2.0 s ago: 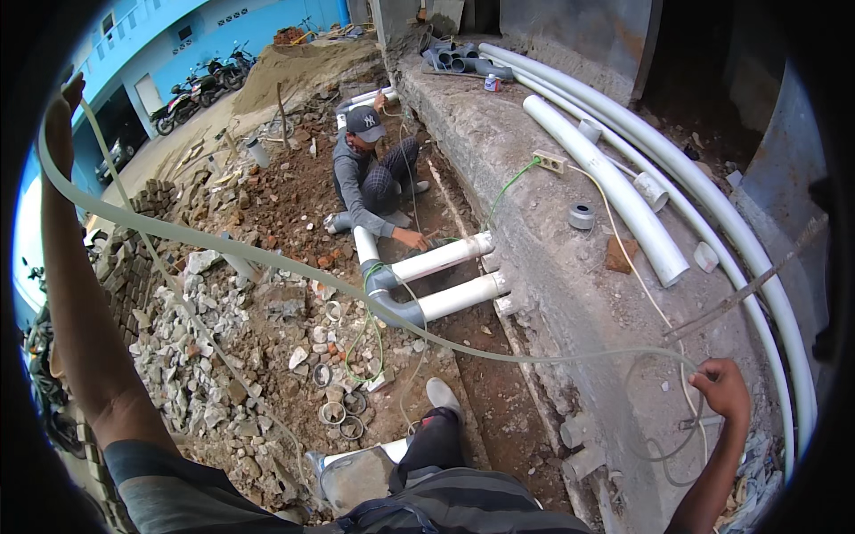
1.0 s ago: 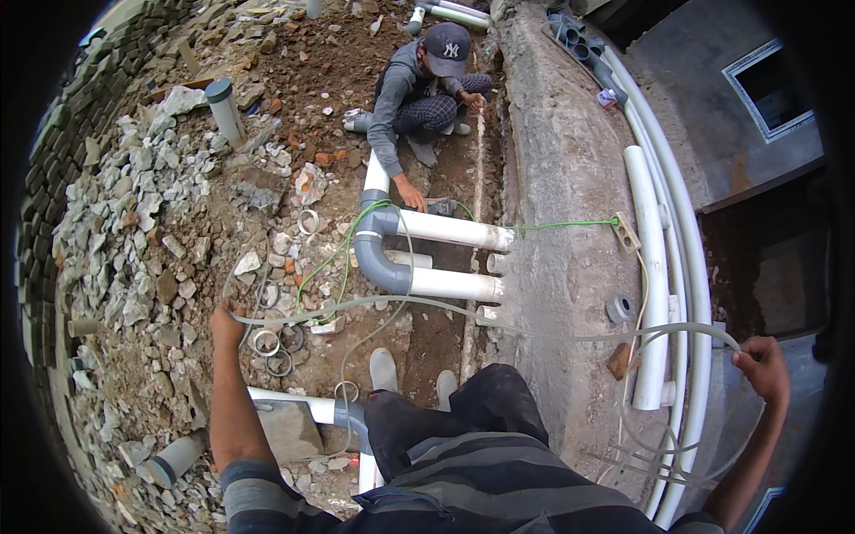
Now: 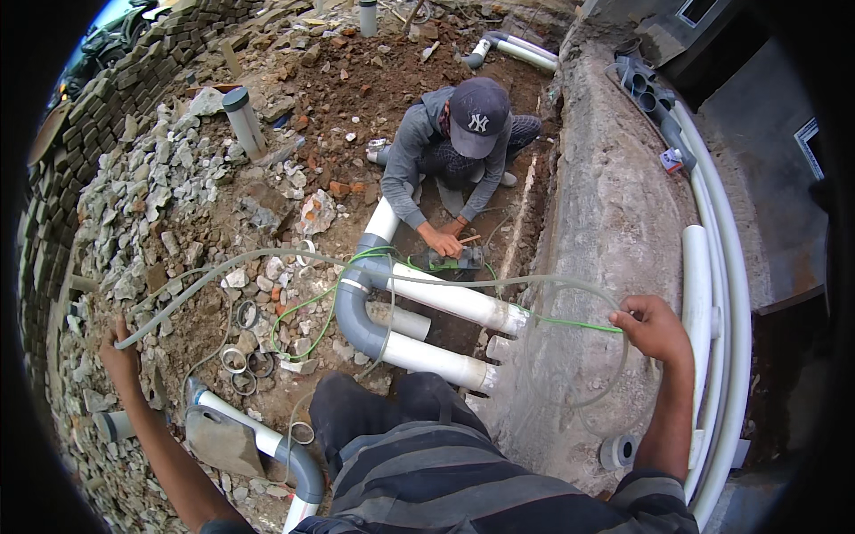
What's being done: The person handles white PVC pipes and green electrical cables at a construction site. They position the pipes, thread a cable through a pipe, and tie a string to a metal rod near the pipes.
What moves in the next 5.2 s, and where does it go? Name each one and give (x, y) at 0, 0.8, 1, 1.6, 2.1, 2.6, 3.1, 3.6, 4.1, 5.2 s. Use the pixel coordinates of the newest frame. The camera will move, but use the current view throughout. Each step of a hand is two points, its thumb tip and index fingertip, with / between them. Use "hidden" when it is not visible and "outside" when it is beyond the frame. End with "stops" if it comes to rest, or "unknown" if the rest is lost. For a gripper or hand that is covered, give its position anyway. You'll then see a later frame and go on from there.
long translucent plastic hose: (361, 270) (359, 258) (371, 223) (415, 239) (442, 271) (457, 297) (441, 294) stops
right hand: (613, 320)/(621, 330) (556, 308)/(561, 319) (532, 318)/(539, 328) (546, 318)/(546, 313) (563, 319)/(565, 320) (541, 315)/(543, 316) (489, 327)/(488, 329) (543, 300)/(545, 294) (541, 314)/(548, 295) (535, 315)/(551, 295)

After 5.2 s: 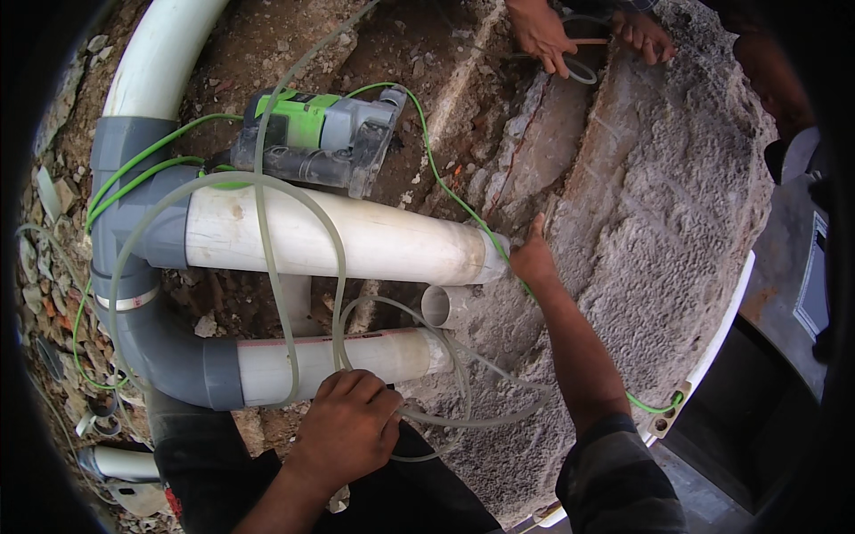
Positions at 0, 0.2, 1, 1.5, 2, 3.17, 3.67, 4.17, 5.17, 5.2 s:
long translucent plastic hose: (342, 260) (342, 261) (459, 328) (361, 257) (369, 277) hidden hidden hidden (484, 141) (478, 141)
left hand: (392, 420)/(395, 404) (392, 419)/(395, 403) (393, 390)/(381, 344) (298, 370)/(270, 338) (165, 332)/(114, 329) unknown
right hand: (515, 249)/(547, 216) (512, 243)/(545, 217) (673, 322)/(662, 304) (707, 281)/(698, 275) (588, 331)/(585, 336) (594, 284)/(591, 295) (594, 280)/(591, 289) (622, 294)/(617, 298) (629, 278)/(623, 267) (629, 275)/(622, 265)

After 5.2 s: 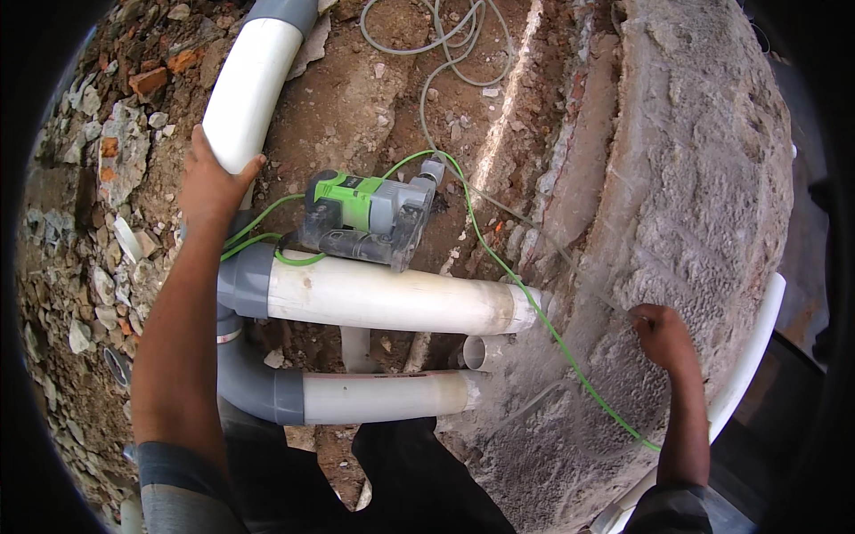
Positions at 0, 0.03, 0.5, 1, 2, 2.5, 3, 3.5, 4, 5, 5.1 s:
long translucent plastic hose: (508, 210) (503, 209) (500, 201) (518, 184) (608, 225) (618, 303) (591, 292) (586, 278) (579, 262) (579, 271) (584, 273)
left hand: (254, 160)/(197, 128) (255, 160)/(197, 127) (257, 165)/(194, 132) (256, 169)/(195, 132) (246, 160)/(194, 118) (293, 141)/(322, 101) (548, 265)/(563, 242) (545, 278)/(560, 261) (544, 257)/(544, 247) (550, 247)/(546, 245) (550, 246)/(546, 243)
right hand: (640, 325)/(636, 315) (640, 323)/(636, 313) (652, 338)/(651, 322) (665, 370)/(668, 347) (672, 357)/(679, 337) (646, 368)/(654, 356) (622, 392)/(632, 384) (602, 337)/(609, 328) (584, 323)/(595, 315) (568, 351)/(586, 340) (571, 358)/(592, 346)

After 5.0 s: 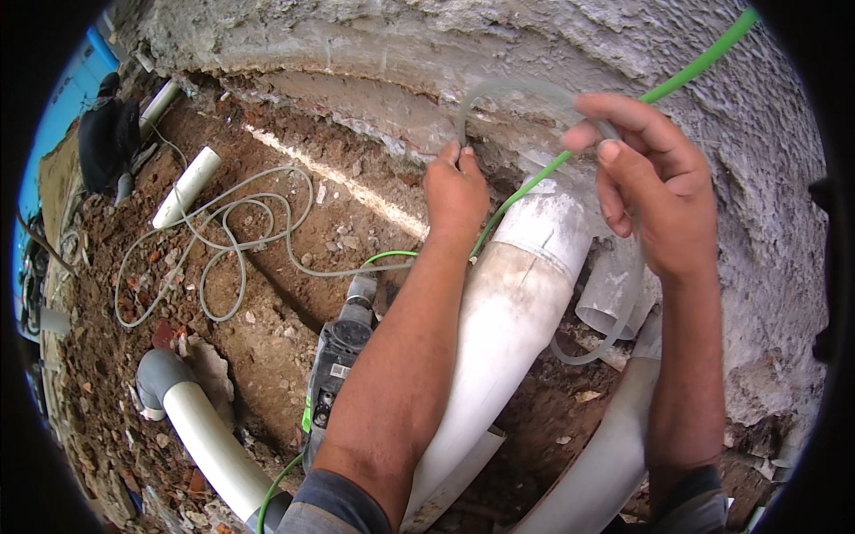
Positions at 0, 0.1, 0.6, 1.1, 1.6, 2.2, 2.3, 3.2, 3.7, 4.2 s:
long translucent plastic hose: (465, 107) (465, 98) (462, 92) (436, 87) (471, 84) (426, 69) (431, 76) (435, 69) (431, 79) (440, 83)
left hand: (463, 150)/(466, 155) (462, 151)/(464, 154) (468, 159)/(465, 153) (457, 137)/(454, 130) (484, 160)/(471, 153) (462, 166)/(464, 164) (461, 163)/(465, 157) (465, 158)/(461, 147) (455, 159)/(442, 151) (461, 157)/(451, 144)
right hand: (603, 143)/(585, 91) (619, 136)/(593, 76) (620, 131)/(587, 82) (637, 123)/(610, 63) (719, 117)/(647, 59) (757, 121)/(693, 47) (762, 122)/(697, 47) (766, 117)/(704, 45) stops

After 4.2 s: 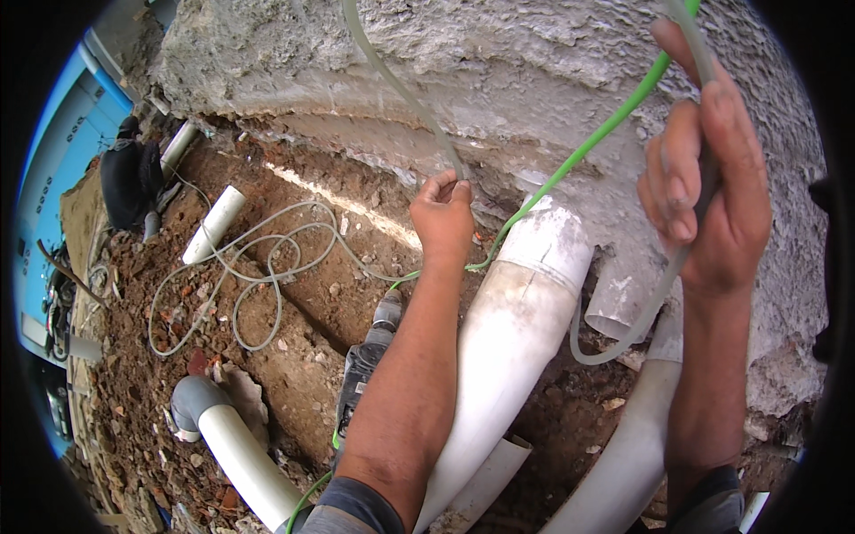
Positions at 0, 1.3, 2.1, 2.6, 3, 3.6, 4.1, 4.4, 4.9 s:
long translucent plastic hose: (427, 120) (434, 120) (432, 120) (435, 121) (436, 122) (438, 122) (443, 130) (449, 124) (460, 123)
left hand: (466, 183)/(455, 171) (464, 178)/(458, 169) (463, 176)/(455, 163) (463, 175)/(457, 163) (464, 176)/(458, 162) (464, 177)/(457, 162) (462, 174)/(447, 158) (459, 173)/(444, 159) (457, 178)/(440, 162)
right hand: (726, 96)/(653, 29) (732, 97)/(660, 27) (736, 102)/(661, 26) (733, 101)/(661, 32) (734, 102)/(662, 28) (757, 117)/(674, 20) (742, 123)/(695, 54) (698, 124)/(652, 70) (667, 116)/(618, 72)

